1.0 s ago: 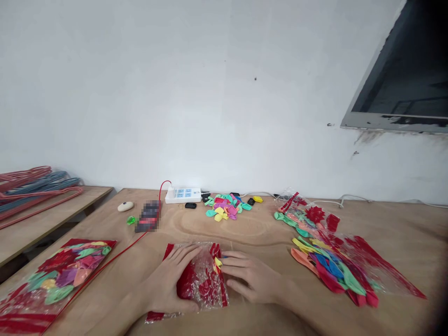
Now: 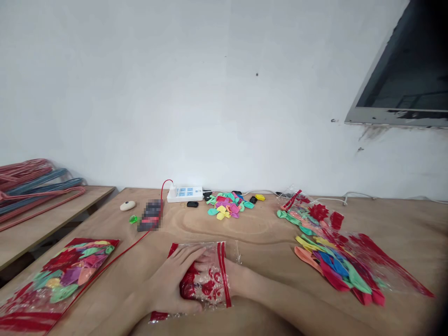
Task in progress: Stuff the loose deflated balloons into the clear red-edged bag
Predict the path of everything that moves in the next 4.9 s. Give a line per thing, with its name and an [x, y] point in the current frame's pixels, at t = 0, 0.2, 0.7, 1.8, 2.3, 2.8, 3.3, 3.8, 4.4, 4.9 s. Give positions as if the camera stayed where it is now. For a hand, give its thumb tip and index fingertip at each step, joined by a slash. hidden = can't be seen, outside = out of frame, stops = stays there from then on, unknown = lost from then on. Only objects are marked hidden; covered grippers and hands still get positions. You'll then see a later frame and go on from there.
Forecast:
clear red-edged plastic bag: [199, 278] [197, 276] [199, 277] [199, 277] [200, 262] [201, 276] stops
bunch of yellow balloons: [223, 213] [223, 213] [223, 213] [231, 251] [202, 263] [206, 261] [210, 259] stops
left hand: [196, 312]/[206, 250] [196, 306]/[204, 247] [198, 309]/[206, 248] [200, 308]/[206, 248] [201, 279]/[207, 249] [199, 310]/[208, 250] [201, 308]/[208, 248] stops

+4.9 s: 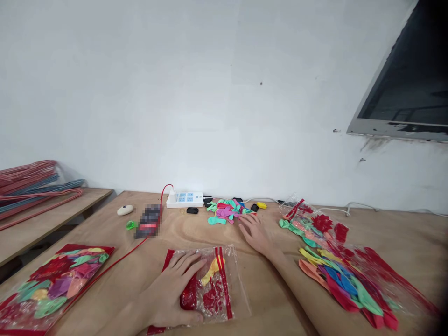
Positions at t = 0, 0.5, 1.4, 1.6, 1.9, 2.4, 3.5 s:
purple balloon: [233, 217] [234, 220] [237, 226] [234, 265] [235, 267] [236, 266] hidden
left hand: [200, 326]/[208, 260] [199, 328]/[208, 261] [196, 327]/[207, 263] [198, 325]/[209, 262] [199, 327]/[209, 262] [198, 328]/[208, 262] [198, 324]/[209, 269]
right hand: [241, 224]/[237, 218] [225, 221]/[222, 213] [246, 243]/[238, 233] [246, 279]/[232, 266] [245, 273]/[233, 259] [245, 278]/[233, 264] [191, 311]/[185, 294]

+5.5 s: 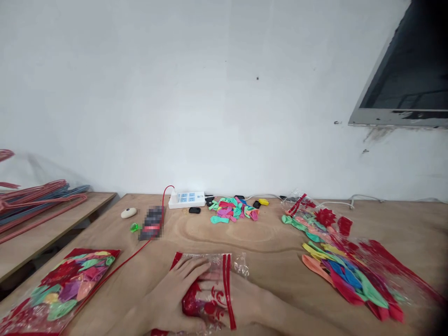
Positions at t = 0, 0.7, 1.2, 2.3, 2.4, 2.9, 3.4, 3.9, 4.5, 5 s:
mint green balloon: [218, 219] [218, 219] [218, 219] [218, 219] [218, 219] [221, 222] [224, 224] [220, 236] [221, 227] [222, 239]
left hand: [201, 335]/[211, 265] [200, 325]/[208, 261] stops
right hand: [207, 317]/[199, 308] [241, 223]/[235, 218] [241, 223]/[239, 223] [227, 230]/[224, 224] [227, 230]/[224, 224] [234, 216]/[230, 212] [231, 224]/[225, 224] [235, 234]/[227, 238] [229, 228]/[226, 225] [227, 226]/[225, 222]

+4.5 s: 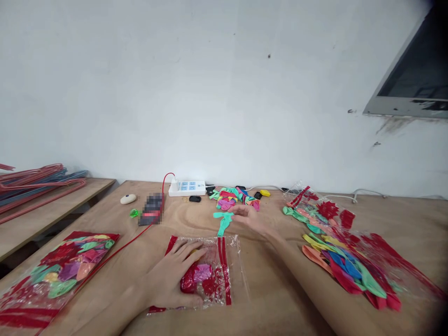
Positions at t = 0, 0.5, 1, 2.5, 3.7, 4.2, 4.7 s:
mint green balloon: [224, 225] [224, 225] [223, 225] [236, 229] [210, 247] [206, 257] [202, 268]
mint green balloon: [222, 216] [222, 227] [219, 226] [229, 230] [210, 247] [205, 259] [199, 273]
right hand: [230, 216]/[227, 214] [228, 215]/[226, 211] [229, 223]/[232, 228] [247, 220]/[235, 217] [207, 293]/[191, 294] unknown

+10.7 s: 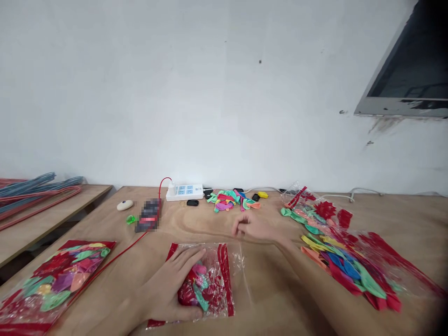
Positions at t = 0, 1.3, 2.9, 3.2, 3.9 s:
left hand: [197, 317]/[206, 252] [199, 320]/[208, 253] [198, 328]/[208, 257] [199, 327]/[208, 257] [201, 324]/[211, 258]
right hand: [239, 227]/[231, 233] [239, 202]/[237, 201] unknown

